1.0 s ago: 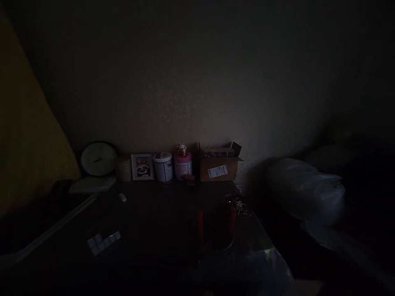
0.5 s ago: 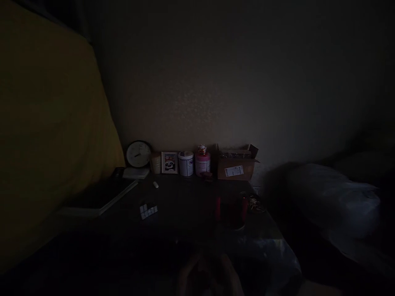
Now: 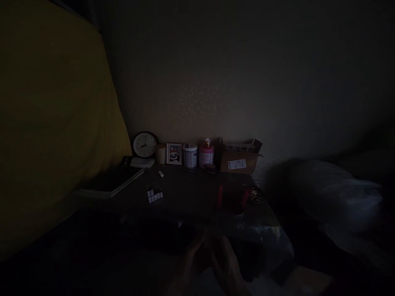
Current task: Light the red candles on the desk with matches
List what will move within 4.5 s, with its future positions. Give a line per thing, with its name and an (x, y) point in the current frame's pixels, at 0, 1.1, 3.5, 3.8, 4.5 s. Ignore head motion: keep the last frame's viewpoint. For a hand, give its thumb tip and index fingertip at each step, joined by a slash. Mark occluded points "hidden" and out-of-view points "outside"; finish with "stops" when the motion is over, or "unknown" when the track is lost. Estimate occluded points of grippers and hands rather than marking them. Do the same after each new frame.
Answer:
small reddish matchbox: (207, 245) (212, 251) (212, 258) stops
left hand: (200, 235)/(207, 234) (206, 241)/(215, 245) (206, 269)/(218, 245) (211, 269)/(218, 244) (215, 266)/(220, 248)
right hand: (211, 248)/(211, 231) (219, 235)/(218, 241) unknown

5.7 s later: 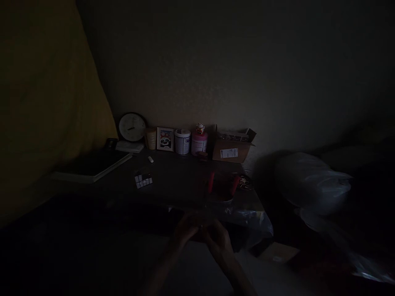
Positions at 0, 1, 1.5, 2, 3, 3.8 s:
small reddish matchbox: (197, 222) (198, 220) (196, 217) (196, 217) (199, 215) (200, 214)
right hand: (202, 229)/(202, 229) (212, 219)/(212, 222) (216, 216)/(215, 215) (220, 214)/(218, 215) (214, 223)/(210, 220) (213, 222)/(209, 220)

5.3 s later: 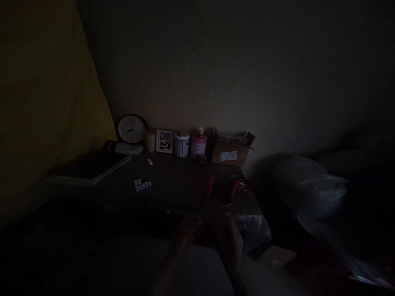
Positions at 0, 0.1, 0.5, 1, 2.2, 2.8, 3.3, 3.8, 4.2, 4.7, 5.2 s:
small reddish matchbox: (199, 219) (199, 218) (198, 217) hidden (197, 218) (200, 218) (198, 217) (191, 217) stops
right hand: (218, 226)/(212, 219) (215, 227)/(209, 222) (219, 220)/(217, 217) (215, 225)/(210, 223) (217, 227)/(211, 222) (215, 225)/(210, 221) (220, 218)/(216, 213) (226, 215)/(225, 214) (227, 216)/(225, 214) (225, 217)/(221, 215) (222, 218)/(218, 213)

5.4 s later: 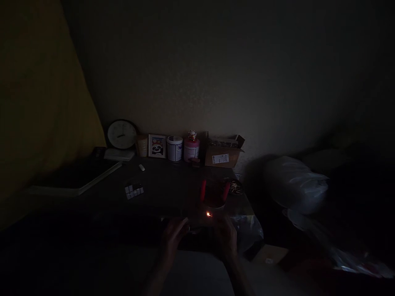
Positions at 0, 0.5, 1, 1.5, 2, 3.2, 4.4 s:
wooden matchstick: (210, 215) (210, 214) (211, 209) (211, 204) (211, 199) (210, 192) (212, 177)
right hand: (214, 221)/(211, 215) (215, 220)/(213, 216) (217, 212)/(217, 213) (217, 209)/(216, 209) (216, 205)/(217, 205) (215, 195)/(214, 195) (217, 180)/(215, 181)

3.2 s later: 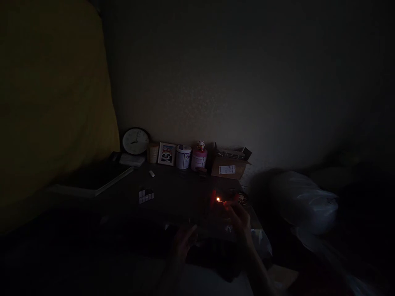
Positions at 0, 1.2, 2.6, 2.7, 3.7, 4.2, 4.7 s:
wooden matchstick: (221, 201) (223, 187) (217, 189) stops
right hand: (226, 205)/(225, 205) (228, 191)/(226, 192) (222, 191)/(219, 193) stops

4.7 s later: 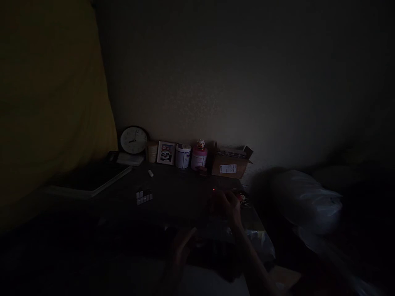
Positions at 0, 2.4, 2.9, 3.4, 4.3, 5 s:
left hand: (192, 229)/(191, 227) (196, 239)/(198, 239) (205, 244)/(205, 244) (183, 229)/(182, 230) (139, 191)/(136, 187) (138, 190)/(136, 187)
right hand: (221, 192)/(218, 194) (225, 249)/(224, 238) unknown

